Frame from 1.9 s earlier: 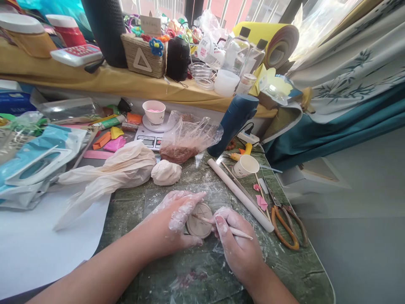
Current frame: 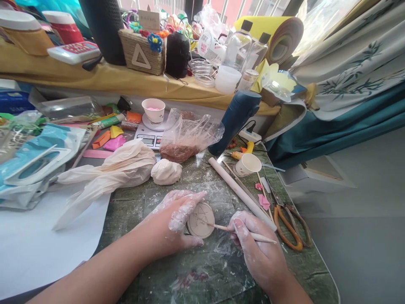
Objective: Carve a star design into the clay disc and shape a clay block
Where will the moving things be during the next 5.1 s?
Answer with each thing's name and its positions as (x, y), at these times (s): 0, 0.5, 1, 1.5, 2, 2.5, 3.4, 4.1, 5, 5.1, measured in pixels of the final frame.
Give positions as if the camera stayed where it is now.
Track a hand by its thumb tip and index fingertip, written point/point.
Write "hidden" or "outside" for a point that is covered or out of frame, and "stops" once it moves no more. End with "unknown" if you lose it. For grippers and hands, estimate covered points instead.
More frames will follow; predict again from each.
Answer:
round clay disc with carved star: (201, 220) (201, 220) (201, 220) (212, 221) stops
thin pointed carving tool: (242, 233) (244, 229) (243, 230) (255, 209) (253, 209) (252, 215) (247, 218) (251, 212) stops
left hand: (197, 245)/(207, 195) (198, 245)/(206, 195) (197, 245)/(206, 196) (215, 227)/(217, 229) (185, 183)/(188, 185) (165, 165)/(165, 166) (168, 170)/(174, 159) (204, 222)/(209, 225) (169, 162)/(170, 163) (160, 151)/(161, 156)
right hand: (235, 220)/(231, 239) (238, 218)/(231, 233) (237, 216)/(232, 232) (259, 197)/(259, 210) (259, 196)/(258, 209) (257, 200)/(251, 214) (250, 204)/(242, 215) (255, 199)/(246, 210) stops

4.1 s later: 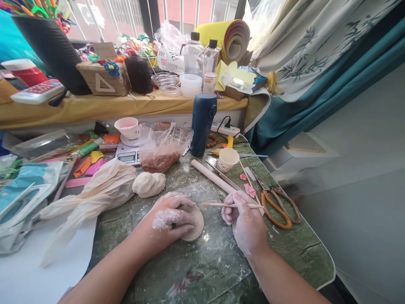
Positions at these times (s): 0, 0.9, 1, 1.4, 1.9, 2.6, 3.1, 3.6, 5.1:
round clay disc with carved star: (194, 224) (194, 224) (194, 224) (194, 224) (194, 224) (194, 224) (190, 222) (188, 233) (184, 228)
thin pointed carving tool: (232, 205) (232, 204) (231, 205) (232, 206) (232, 203) (231, 204) (231, 207) (233, 207) (205, 210)
left hand: (192, 225)/(196, 227) (139, 177)/(143, 178) (131, 169)/(136, 173) (146, 175)/(145, 162) (175, 204)/(181, 200) (192, 221)/(192, 225) (187, 248)/(194, 203) (182, 219)/(191, 205) (189, 250)/(192, 201)
right hand: (233, 192)/(228, 204) (232, 191)/(228, 203) (232, 191)/(228, 203) (233, 192)/(229, 204) (234, 191)/(230, 204) (231, 191)/(228, 204) (230, 196)/(227, 208) (230, 196)/(222, 202) (200, 203)/(198, 216)

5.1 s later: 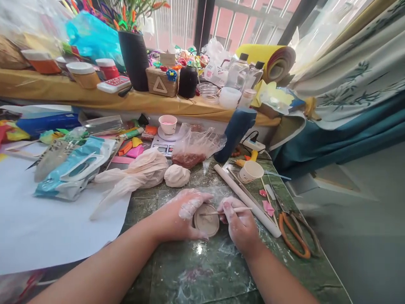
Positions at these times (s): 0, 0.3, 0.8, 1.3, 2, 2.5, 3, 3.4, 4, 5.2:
thin pointed carving tool: (226, 211) (226, 210) (228, 210) (232, 209) (244, 216) (232, 217) (227, 216) (231, 211) (237, 203) (237, 205)
right hand: (223, 202)/(217, 215) (224, 201)/(217, 214) (225, 201)/(219, 190) (230, 198)/(224, 189) (242, 207)/(233, 201) (229, 203)/(222, 204) (226, 200)/(220, 203) (231, 194)/(225, 196) (235, 188)/(229, 191) (238, 190)/(231, 194)

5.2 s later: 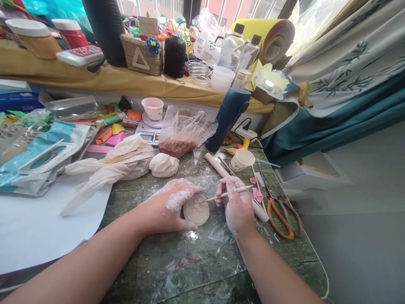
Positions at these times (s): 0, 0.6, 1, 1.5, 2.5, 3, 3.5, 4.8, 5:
thin pointed carving tool: (227, 193) (233, 192) (238, 196) (226, 203) (232, 223) (230, 229) (228, 229) (236, 232) (230, 240)
left hand: (194, 232)/(204, 192) (197, 211)/(203, 192) (197, 229)/(205, 195) unknown
right hand: (228, 178)/(221, 183) (237, 175)/(232, 180) (242, 179)/(235, 184) (225, 188)/(217, 191) (223, 211)/(214, 214) (224, 219)/(216, 224) (222, 224)/(214, 226) (231, 223)/(222, 229) (221, 231)/(213, 236)

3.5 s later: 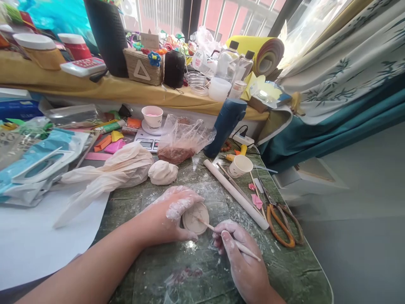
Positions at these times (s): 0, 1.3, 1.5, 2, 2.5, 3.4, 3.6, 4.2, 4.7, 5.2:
thin pointed carving tool: (229, 239) (237, 241) (232, 250) (228, 248) (228, 242) (223, 242) (223, 246) (228, 239) (230, 218) (240, 209)
left hand: (193, 241)/(203, 204) (194, 243)/(205, 203) (194, 241)/(204, 203) (195, 242)/(205, 203) (194, 240)/(206, 203) (194, 241)/(205, 204) (194, 240)/(205, 203) (194, 241)/(206, 203) (203, 225)/(202, 219) (157, 170)/(163, 168)
right hand: (223, 233)/(214, 235) (232, 232)/(223, 239) (222, 241)/(214, 246) (220, 240)/(212, 246) (216, 228)/(213, 237) (212, 227)/(210, 240) (209, 230)/(208, 243) (214, 224)/(213, 241) (227, 203)/(224, 219) (238, 194)/(236, 207)

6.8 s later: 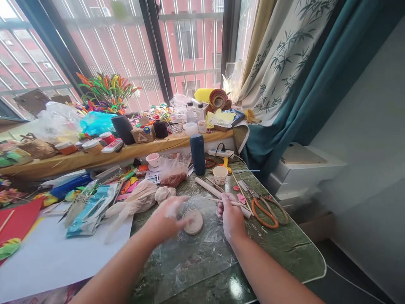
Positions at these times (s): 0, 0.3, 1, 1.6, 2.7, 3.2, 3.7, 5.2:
round clay disc with carved star: (192, 221) (192, 221) (193, 217) (190, 208) (190, 202) (191, 199) hidden (192, 194)
thin pointed carving tool: (228, 202) (225, 201) (211, 211) (216, 209) stops
left hand: (190, 218)/(189, 199) (195, 239)/(197, 206) (192, 226)/(196, 203) (194, 220)/(190, 195) (191, 203)/(192, 194) (192, 202)/(192, 192) unknown
right hand: (221, 192)/(221, 199) (220, 192)/(220, 198) (206, 205)/(203, 206) stops

